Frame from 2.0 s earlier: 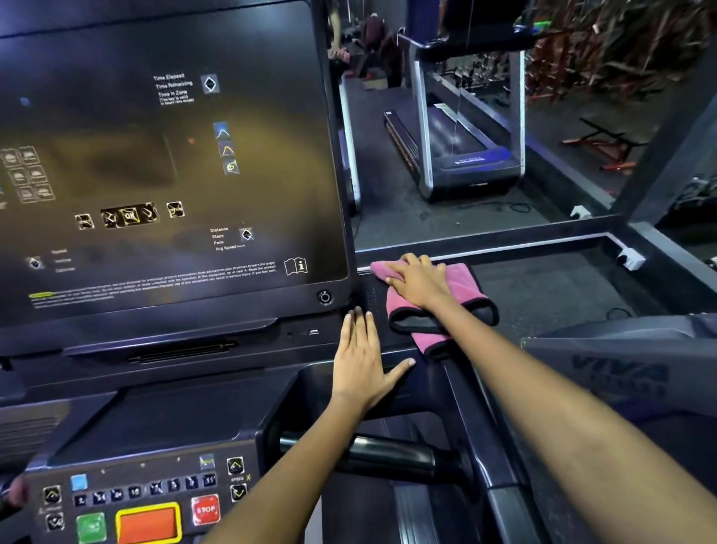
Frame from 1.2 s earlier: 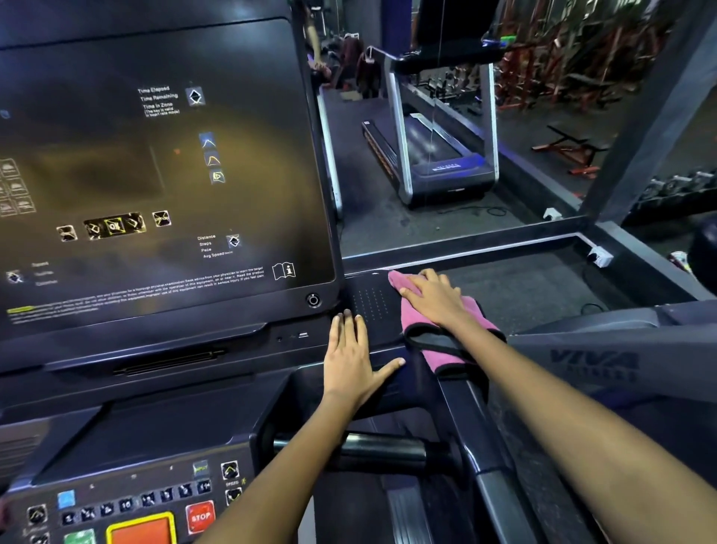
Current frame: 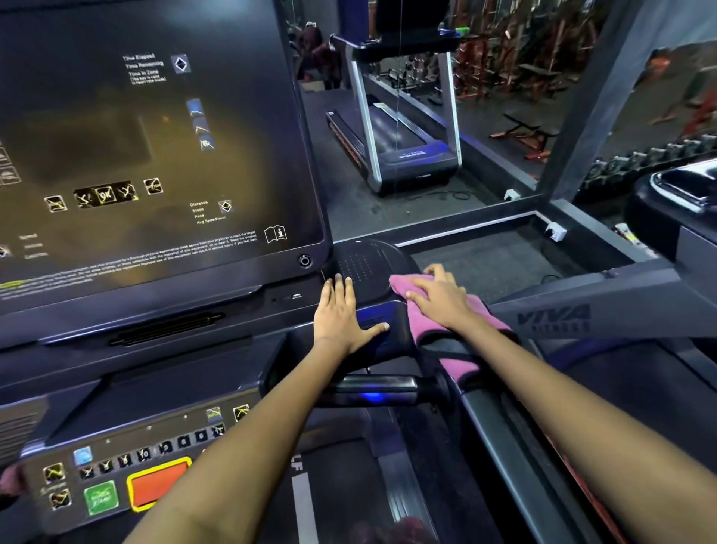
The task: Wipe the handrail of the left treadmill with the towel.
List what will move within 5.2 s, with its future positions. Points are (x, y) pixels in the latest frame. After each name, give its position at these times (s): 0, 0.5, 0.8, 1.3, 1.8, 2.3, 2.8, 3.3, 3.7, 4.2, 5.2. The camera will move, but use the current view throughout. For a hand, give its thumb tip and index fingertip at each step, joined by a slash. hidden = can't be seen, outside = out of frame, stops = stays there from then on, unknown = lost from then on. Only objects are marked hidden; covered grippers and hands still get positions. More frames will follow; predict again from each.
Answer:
pink towel with black trim: (448, 329) (453, 333) (461, 345) (462, 337) (446, 313) (413, 311) (385, 311) (411, 337) (498, 455) (398, 451) (351, 443)
left hand: (389, 322)/(345, 273) (388, 328)/(347, 276) (383, 336)/(350, 278) (378, 359)/(352, 311) (384, 399)/(355, 382) (381, 398)/(354, 380) (380, 401)/(351, 383) (359, 409)/(343, 370) (340, 401)/(331, 364) (336, 402)/(331, 359) (290, 433)/(282, 369)
right hand: (408, 291)/(409, 282) (410, 291)/(409, 276) (431, 312)/(430, 299) (406, 320)/(400, 308) (414, 333)/(400, 329) (385, 336)/(365, 332) (359, 350)/(336, 346) (376, 325)/(359, 319) (439, 407)/(426, 378) (382, 424)/(368, 380) (309, 442)/(310, 395)

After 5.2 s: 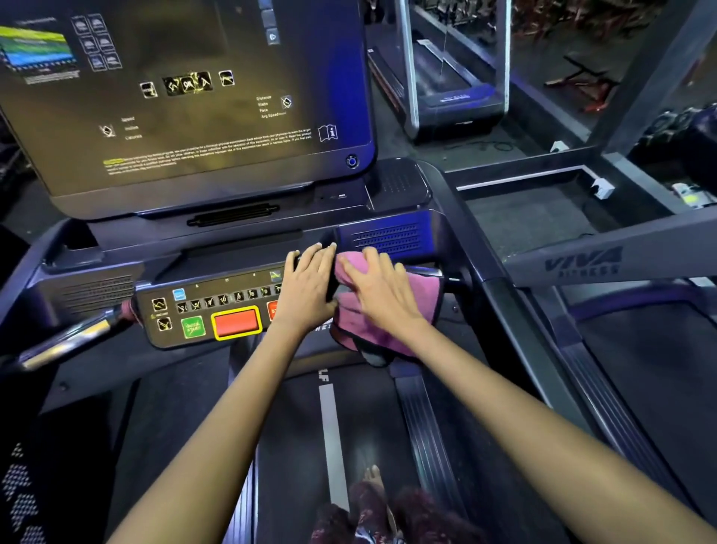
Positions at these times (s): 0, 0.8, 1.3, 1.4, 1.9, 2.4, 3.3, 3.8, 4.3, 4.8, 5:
pink towel with black trim: (383, 308) (426, 317) (438, 321) (436, 324) (440, 330) (440, 324) (431, 320) (512, 285) (509, 295) (481, 230) (480, 227)
left hand: (333, 299)/(328, 248) (367, 283)/(337, 239) (389, 292)/(378, 254) (384, 294)/(377, 254) (392, 295)/(377, 255) (398, 295)/(376, 256) (403, 291)/(382, 253) (411, 272)/(377, 268) (406, 254)/(375, 256) (415, 254)/(398, 215) (414, 255)/(394, 218)
right hand: (349, 304)/(351, 270) (418, 272)/(416, 263) (449, 277)/(441, 266) (453, 279)/(446, 266) (457, 280)/(449, 274) (450, 265)/(444, 268) (432, 276)/(422, 267) (527, 218)/(510, 212) (474, 247)/(467, 239) (443, 195)/(441, 192) (439, 207)/(441, 198)

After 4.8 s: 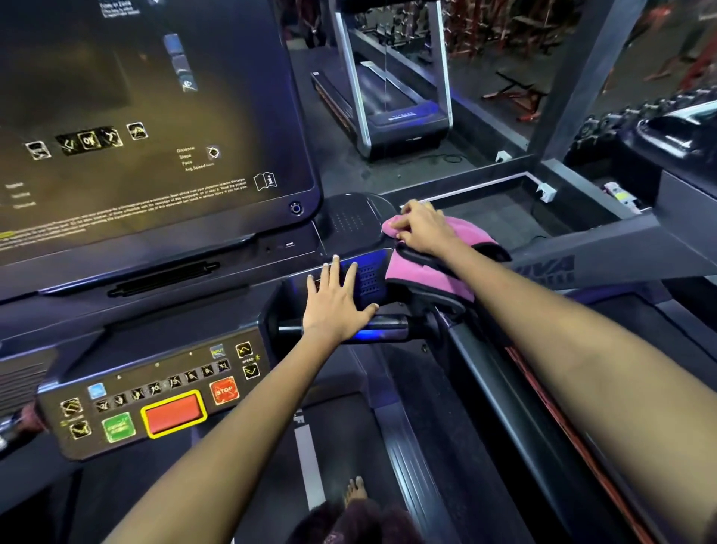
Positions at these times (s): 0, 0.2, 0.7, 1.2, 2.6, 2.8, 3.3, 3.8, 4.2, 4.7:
pink towel with black trim: (439, 267) (437, 263) (475, 297) (515, 360) (620, 498) (600, 499) outside outside outside outside
left hand: (374, 302)/(352, 261) (374, 303)/(348, 263) (373, 300)/(352, 267) (416, 323)/(408, 308) (450, 339)/(437, 301) (501, 371)/(506, 350) (497, 373)/(513, 357) (517, 393)/(514, 368) (520, 402)/(520, 389) (554, 491)/(580, 473)
right hand: (397, 235)/(394, 230) (394, 247)/(395, 236) (448, 279)/(421, 278) (470, 344)/(457, 332) (536, 402)/(532, 397) (521, 385)/(527, 375) (527, 450)/(543, 429) (574, 518)/(602, 509) outside outside

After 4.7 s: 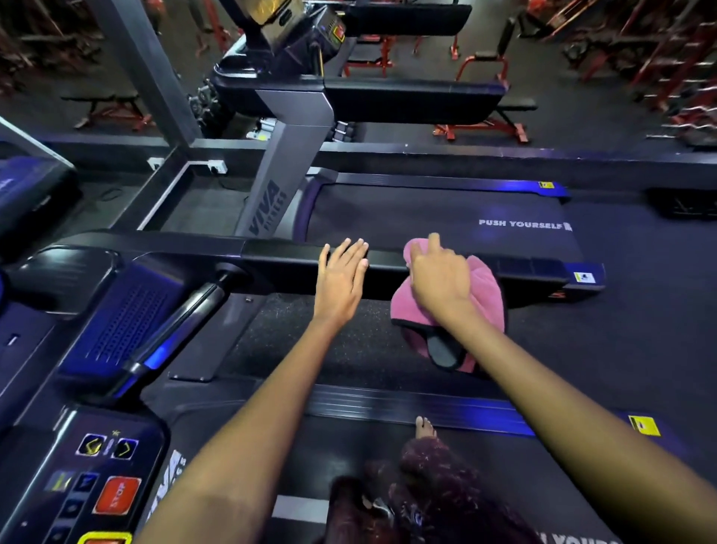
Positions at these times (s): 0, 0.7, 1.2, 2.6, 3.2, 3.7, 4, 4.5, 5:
pink towel with black trim: (446, 305) (506, 314) (516, 318) (573, 316) (586, 321) (578, 322) (590, 313) (599, 298) (589, 284)
left hand: (363, 257)/(365, 243) (422, 270)/(396, 240) (419, 271)/(392, 243) (465, 268)/(433, 243) (489, 276)/(456, 250) (489, 275)/(455, 248) (492, 277)/(457, 251) (490, 275)/(449, 247) (490, 271)/(446, 256)
right hand: (425, 263)/(421, 248) (493, 270)/(492, 257) (500, 268)/(499, 262) (562, 266)/(549, 251) (574, 285)/(556, 269) (574, 274)/(562, 257) (571, 275)/(557, 265) (565, 270)/(550, 260) (549, 262)/(528, 252)

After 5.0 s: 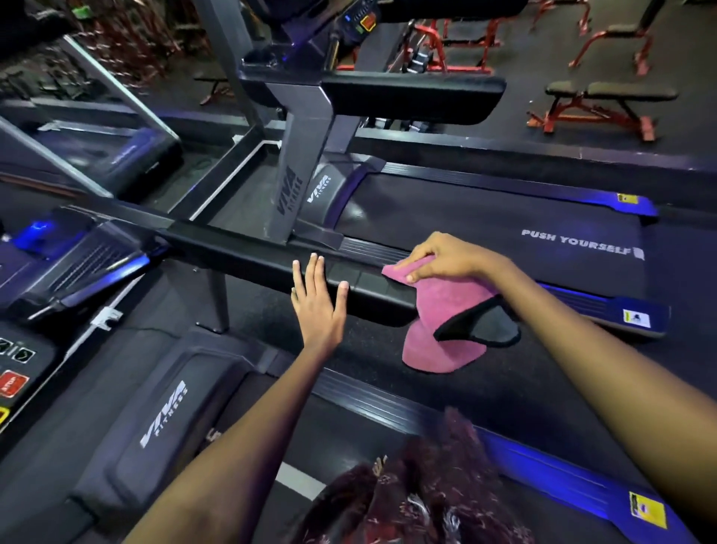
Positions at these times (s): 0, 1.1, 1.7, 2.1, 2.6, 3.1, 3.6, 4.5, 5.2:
pink towel with black trim: (451, 312) (445, 292) (449, 280) (436, 275) (426, 272) (399, 259) (422, 279) (427, 337) (355, 322)
left hand: (342, 281)/(319, 260) (317, 259)/(283, 259) (311, 258)/(283, 254) (320, 255)/(279, 262) (321, 257)/(280, 257) (306, 264)/(282, 257) (306, 273)/(281, 259) (275, 292)/(277, 246) (273, 282)/(288, 246)
right hand: (409, 282)/(397, 269) (408, 282)/(390, 273) (403, 285)/(383, 283) (393, 284)/(373, 282) (378, 283)/(362, 278) (350, 290)/(339, 292) (344, 294)/(342, 291) (380, 300)/(377, 281) (375, 296)/(404, 292)

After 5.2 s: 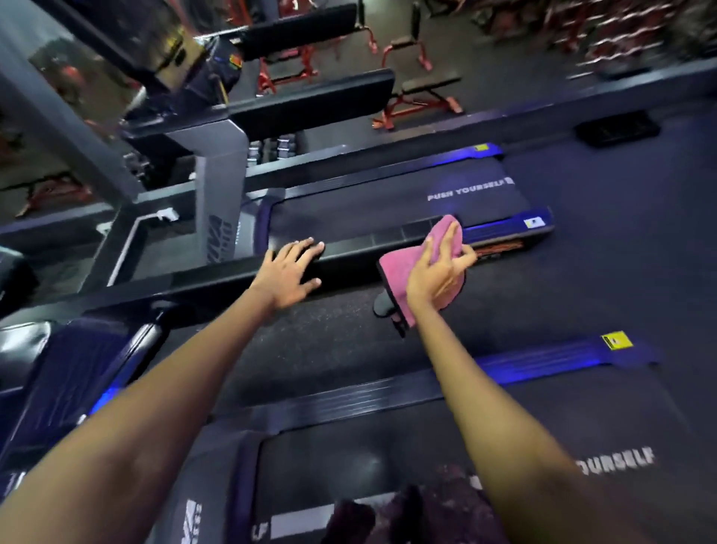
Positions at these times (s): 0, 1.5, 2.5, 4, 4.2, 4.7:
pink towel with black trim: (417, 273) (386, 293) (397, 291) (360, 280) (338, 280) (346, 277)
left hand: (319, 278)/(319, 240) (315, 258)/(320, 234) (282, 271)/(258, 249) (257, 272)/(228, 252) stops
right hand: (427, 240)/(449, 226) (392, 267)/(404, 251) (383, 286)/(367, 264) (319, 254)/(305, 254) (291, 250)/(279, 249) (291, 254)/(282, 255)

